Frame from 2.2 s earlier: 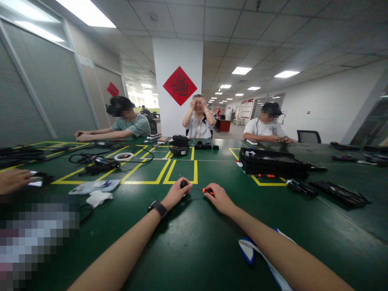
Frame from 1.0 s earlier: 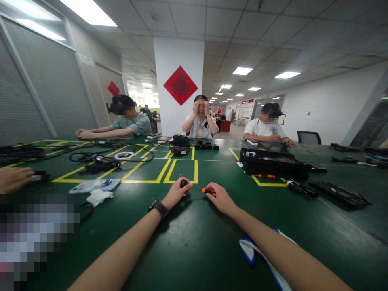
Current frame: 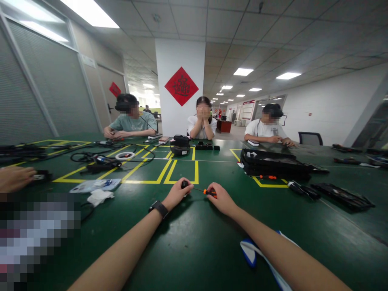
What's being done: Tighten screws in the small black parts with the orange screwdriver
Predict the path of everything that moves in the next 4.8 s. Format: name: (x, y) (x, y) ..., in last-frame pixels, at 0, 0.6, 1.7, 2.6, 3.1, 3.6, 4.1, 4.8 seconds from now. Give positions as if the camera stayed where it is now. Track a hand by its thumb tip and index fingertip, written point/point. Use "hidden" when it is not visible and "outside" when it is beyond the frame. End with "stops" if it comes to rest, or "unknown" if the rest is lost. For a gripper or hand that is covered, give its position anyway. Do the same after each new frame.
orange and black screwdriver: (208, 192) (208, 190) (212, 188) (202, 215) stops
small black part with white band: (184, 185) (184, 185) (188, 190) (190, 185) (207, 184) (221, 186) (224, 186) (317, 202)
left hand: (193, 185)/(191, 185) (193, 185)/(191, 185) (187, 196)/(192, 189) (186, 177)/(191, 182) (194, 183)/(195, 187) (198, 192)/(200, 191) (204, 188)/(201, 189) (202, 186)/(203, 186)
right hand: (208, 195)/(208, 192) (209, 193)/(207, 189) (213, 191)/(211, 189) (207, 192)/(208, 185) (208, 190)/(210, 180) (220, 184)/(221, 180) (222, 188)/(221, 183) (313, 203)/(314, 198)

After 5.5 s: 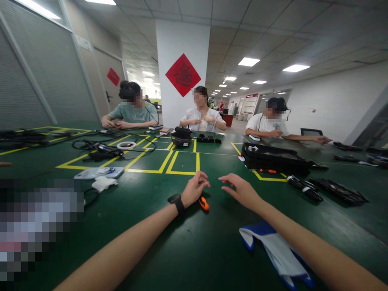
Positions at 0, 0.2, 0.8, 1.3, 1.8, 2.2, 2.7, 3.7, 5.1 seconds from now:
right hand: (225, 189)/(221, 182) (209, 182)/(208, 184) (236, 179)/(234, 178) (321, 194)/(322, 193) (321, 195)/(322, 194) (320, 195)/(320, 194) (322, 195)/(322, 194) (317, 195)/(317, 195) (308, 194)/(311, 188)

